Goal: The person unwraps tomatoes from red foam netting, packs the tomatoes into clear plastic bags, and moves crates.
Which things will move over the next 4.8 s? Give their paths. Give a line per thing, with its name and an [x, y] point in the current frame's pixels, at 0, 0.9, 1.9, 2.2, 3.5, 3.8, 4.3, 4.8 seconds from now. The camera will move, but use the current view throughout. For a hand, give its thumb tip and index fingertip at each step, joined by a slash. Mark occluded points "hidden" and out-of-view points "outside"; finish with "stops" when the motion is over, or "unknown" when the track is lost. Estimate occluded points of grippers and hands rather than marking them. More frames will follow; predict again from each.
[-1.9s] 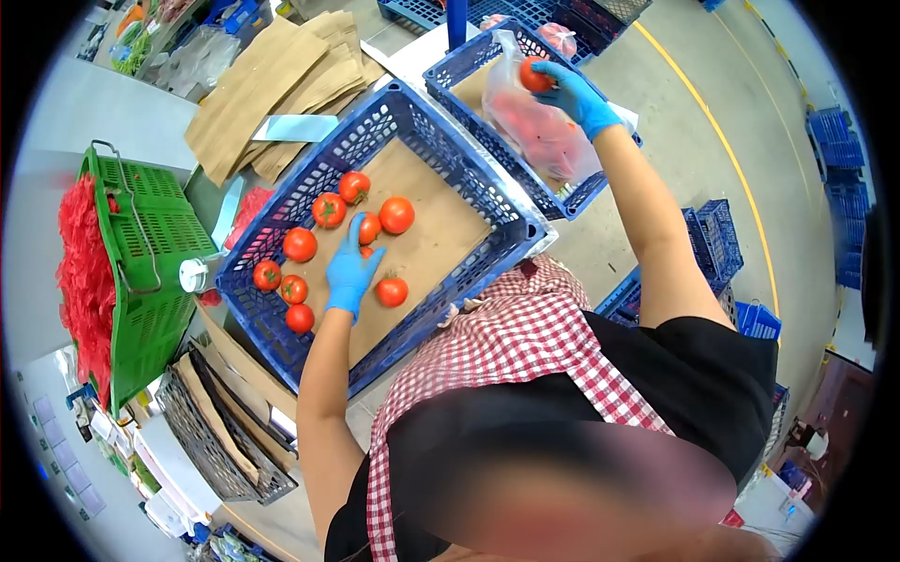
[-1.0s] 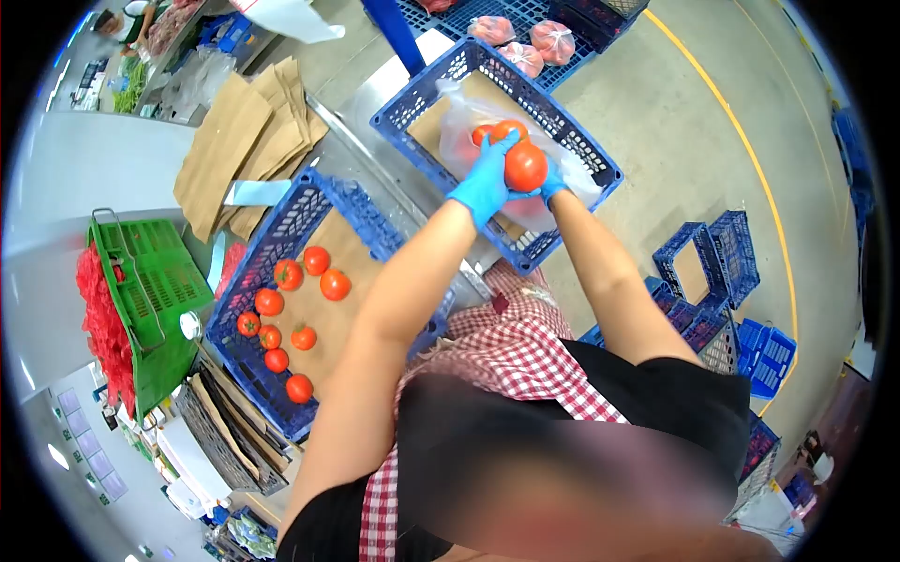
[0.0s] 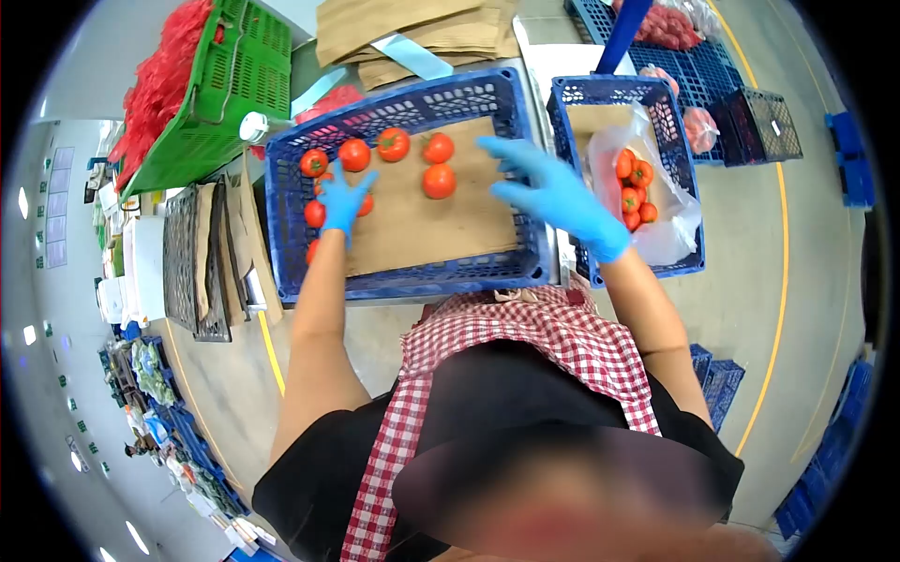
clear plastic bag: [643, 190] [643, 190] [695, 177] [707, 173] [649, 183] stops
red tomato: [437, 148] [614, 121] hidden hidden hidden hidden hidden hidden
red tomato: [439, 181] [639, 159] hidden hidden hidden hidden hidden hidden
red tomato: [394, 143] [427, 128] [535, 70] hidden hidden hidden hidden hidden
red tomato: [354, 155] [392, 131] [499, 67] hidden hidden hidden hidden hidden
red tomato: [323, 184] hidden [550, 118] [692, 195] hidden hidden hidden hidden
red tomato: [315, 214] [315, 214] [315, 214] [315, 214] [326, 184] [351, 194] [355, 206] [355, 195]
red tomato: [363, 204] [363, 204] [363, 204] [363, 204] [363, 204] [444, 178] [637, 142] hidden
red tomato: [314, 253] [314, 253] [314, 253] [314, 253] hidden hidden hidden [347, 237]
left hand: [373, 175]/[337, 157] [450, 133]/[411, 117] [526, 81]/[547, 65] [715, 179]/[710, 186] [331, 206]/[321, 175] [347, 215]/[338, 179] [352, 224]/[350, 188] [370, 208]/[352, 167]
right hand: [500, 192]/[487, 143] [643, 131]/[622, 120] [725, 223]/[731, 218] [744, 220]/[736, 205] [430, 129]/[428, 96] [369, 191]/[366, 179] [651, 120]/[639, 116] [653, 182]/[653, 180]

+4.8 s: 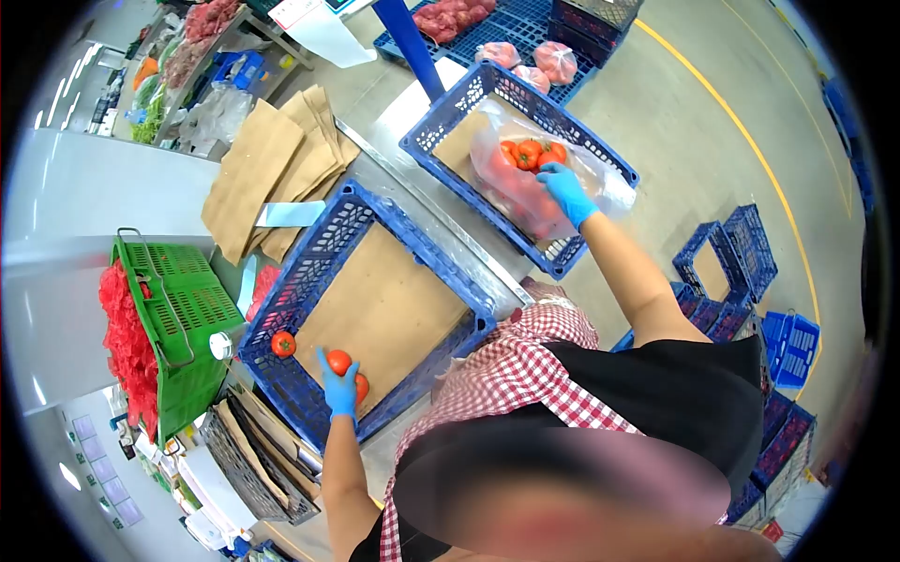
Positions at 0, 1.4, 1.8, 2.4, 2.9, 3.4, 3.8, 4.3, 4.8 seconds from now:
blue plastic crate with paper liner: [368, 309] [368, 309] [368, 309] [368, 309] [368, 309] [356, 315] [366, 338] [502, 209] [663, 163]
clear plastic bag: [537, 176] [548, 165] [505, 211] [536, 170] [530, 199] stops
red tomato: [284, 344] [284, 344] [277, 343] [500, 173] hidden hidden hidden hidden hidden
brown cardboard sheet: [278, 426] [278, 426] [278, 426] [278, 426] [278, 426] [278, 426] [257, 432] [255, 453] [255, 453]
left hand: [354, 367]/[319, 348] [369, 201]/[382, 193] [286, 336]/[263, 346] [511, 185]/[493, 160] [370, 280]/[331, 276] [313, 452]/[320, 440] [324, 462]/[321, 449] [308, 405]/[309, 395] [426, 305]/[423, 263]
right hand: [537, 176]/[537, 172] [613, 181]/[605, 173] [576, 211]/[568, 210] [586, 179]/[574, 171] [589, 200]/[593, 182] [432, 281]/[418, 264] [488, 313]/[471, 286] [661, 218]/[641, 183] [765, 208]/[748, 166]

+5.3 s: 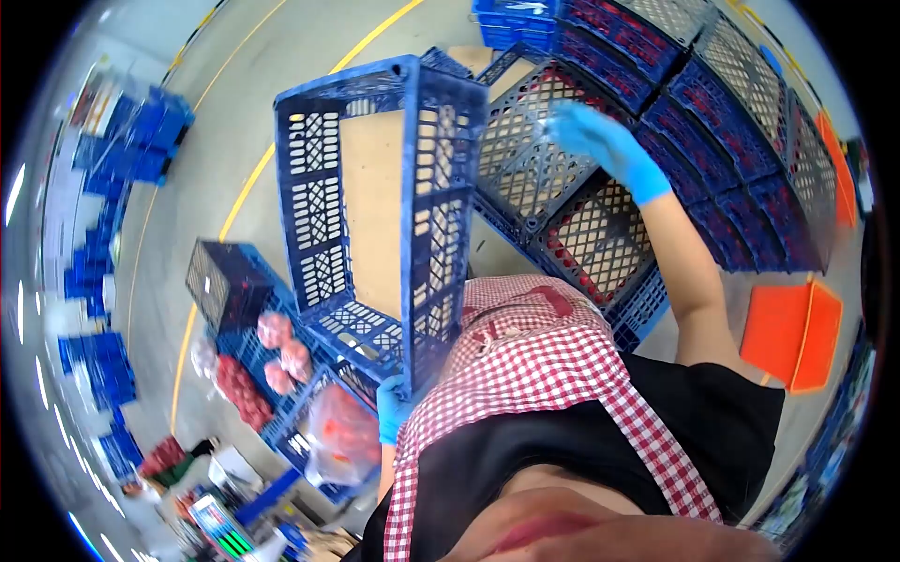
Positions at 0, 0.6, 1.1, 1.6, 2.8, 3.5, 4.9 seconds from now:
blue plastic crate with paper liner: [380, 225] [406, 80] [506, 43] [506, 43] [506, 43] hidden hidden
blue crate of wrapped tomatoes: [534, 162] [534, 162] [534, 162] [545, 143] [553, 133] [628, 160] [618, 179]
black lattice crate lid: [541, 148] [541, 148] [541, 148] [549, 131] [549, 123] [630, 157] [608, 186]
brown cardboard sheet: hidden [543, 145] [543, 145] [544, 146] [542, 135] [628, 166] [614, 190]
left hand: [401, 382]/[400, 371] [366, 161]/[368, 164] [499, 182]/[503, 197] [500, 185]/[497, 198] [499, 162]/[495, 175] [699, 273]/[692, 276] [691, 253]/[680, 255]
right hand: [578, 116]/[553, 111] [590, 289]/[585, 294] [614, 188]/[614, 190] [593, 91]/[604, 92] [594, 73]/[605, 72] [575, 53]/[568, 55] [589, 94]/[590, 108]

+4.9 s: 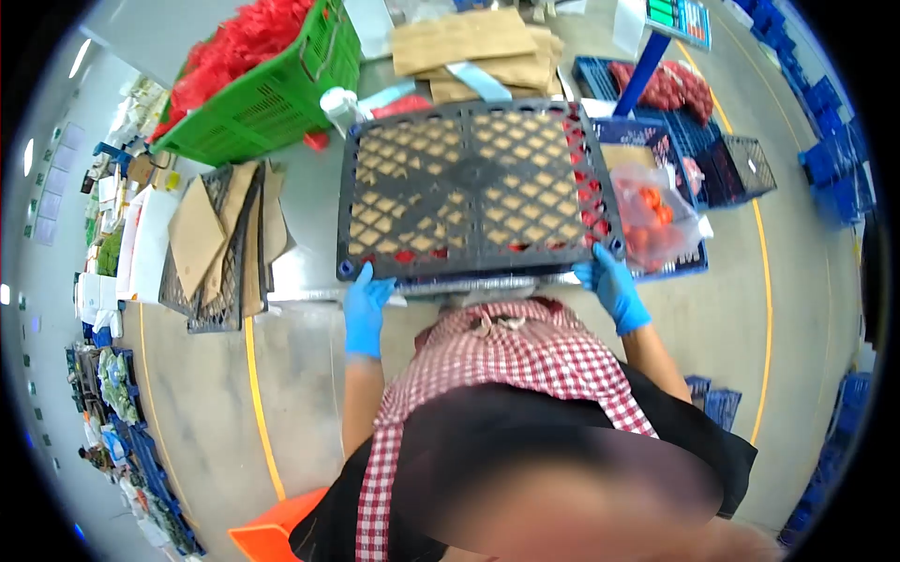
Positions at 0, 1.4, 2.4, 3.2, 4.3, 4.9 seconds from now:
blue crate of wrapped tomatoes: [478, 197] [492, 181] stops
black lattice crate lid: [475, 180] [486, 163] [482, 150] [480, 138] [215, 233] [271, 179]
brown cardboard sheet: [468, 183] [479, 182] [479, 182] [479, 182] [479, 182] [497, 165]
left hand: [368, 266]/[377, 268] [344, 203]/[337, 228] [351, 186]/[351, 205] [350, 183]/[348, 202] [216, 291]/[219, 290] [423, 195]/[398, 168]
right hand: [597, 246]/[582, 254] [606, 175]/[613, 185] [593, 162]/[615, 182] [606, 139]/[602, 155] [617, 188]/[632, 174] [599, 177]/[614, 176]

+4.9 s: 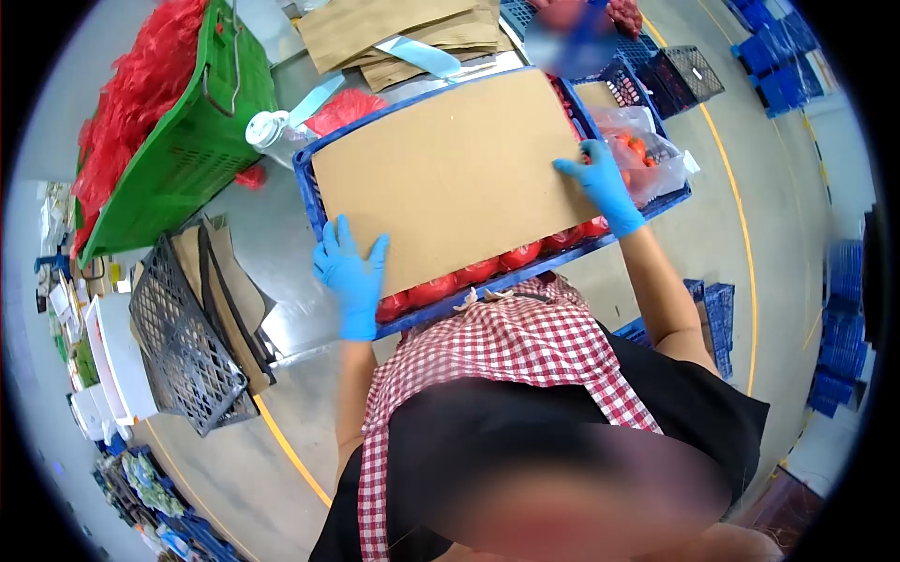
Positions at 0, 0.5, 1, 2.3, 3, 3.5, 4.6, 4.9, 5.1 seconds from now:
brown cardboard sheet: [450, 180] [235, 233] [168, 335] [169, 317] stops
orange-red tomato: hidden hidden hidden [492, 172] [490, 172] [428, 181] [419, 198] [372, 186] [320, 190]
bunch of red wrappers: hidden hidden hidden [434, 225] [434, 212] [423, 253] [408, 290] [381, 253] [326, 271]
bunch of red wrappers: hidden hidden hidden [485, 259] [549, 219] [497, 237] [473, 262] [520, 210] [549, 199]
left hand: [376, 239]/[337, 218] [216, 365]/[226, 348] [189, 364]/[200, 368] [449, 235]/[451, 198] [449, 183]/[443, 167] [437, 214]/[410, 160] [419, 232]/[399, 190] [376, 203]/[354, 183] [376, 206]/[344, 180]
right hand: [565, 157]/[579, 149] [529, 128]/[507, 111] [479, 276]/[452, 220] [482, 260]/[479, 247] [500, 189]/[482, 146] [438, 215]/[419, 169] [421, 236]/[405, 190] [464, 166]/[465, 138] [499, 175]/[493, 145]

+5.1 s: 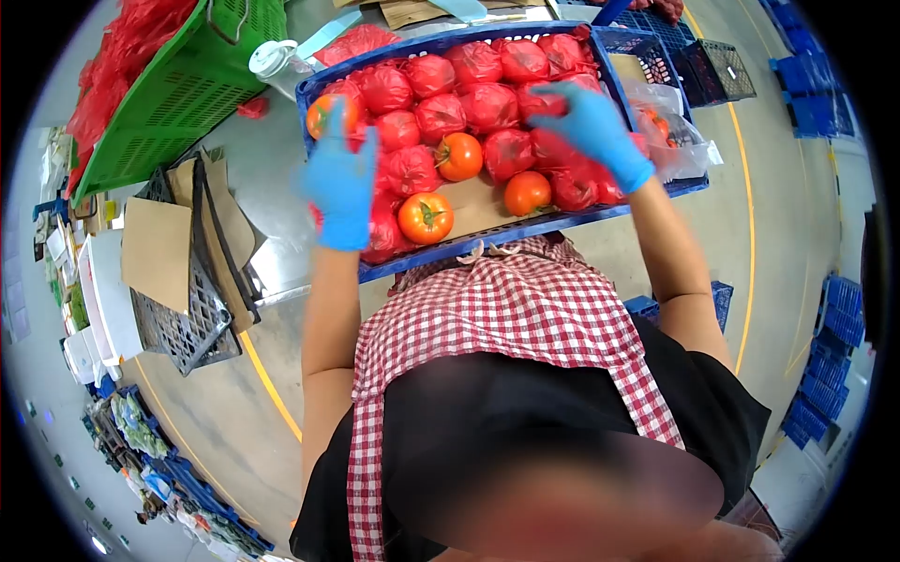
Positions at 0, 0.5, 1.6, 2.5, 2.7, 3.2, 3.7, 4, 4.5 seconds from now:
orange-red tomato: [332, 117] [368, 106] stops
bunch of red wrappers: [330, 204] [343, 216] [296, 211] [303, 235] [352, 230] [287, 166] [461, 163] [402, 167] outside
bunch of red wrappers: [584, 157] [591, 144] [597, 126] [610, 143] [601, 164] [658, 158] [509, 213] [436, 159] hidden
left hand: [395, 137]/[362, 105] [433, 189]/[419, 138] [383, 198]/[366, 163] [391, 247]/[385, 218] [363, 200]/[361, 191] [249, 130]/[265, 114] [462, 133]/[471, 85] [385, 119]/[416, 96] outside
right hand: [534, 123]/[531, 91] [500, 161]/[494, 128] [534, 156]/[531, 140] [554, 179]/[550, 171] [598, 116]/[596, 111] [600, 190]/[592, 171] [484, 147]/[480, 125] [374, 96]/[366, 67] [554, 93]/[554, 69]

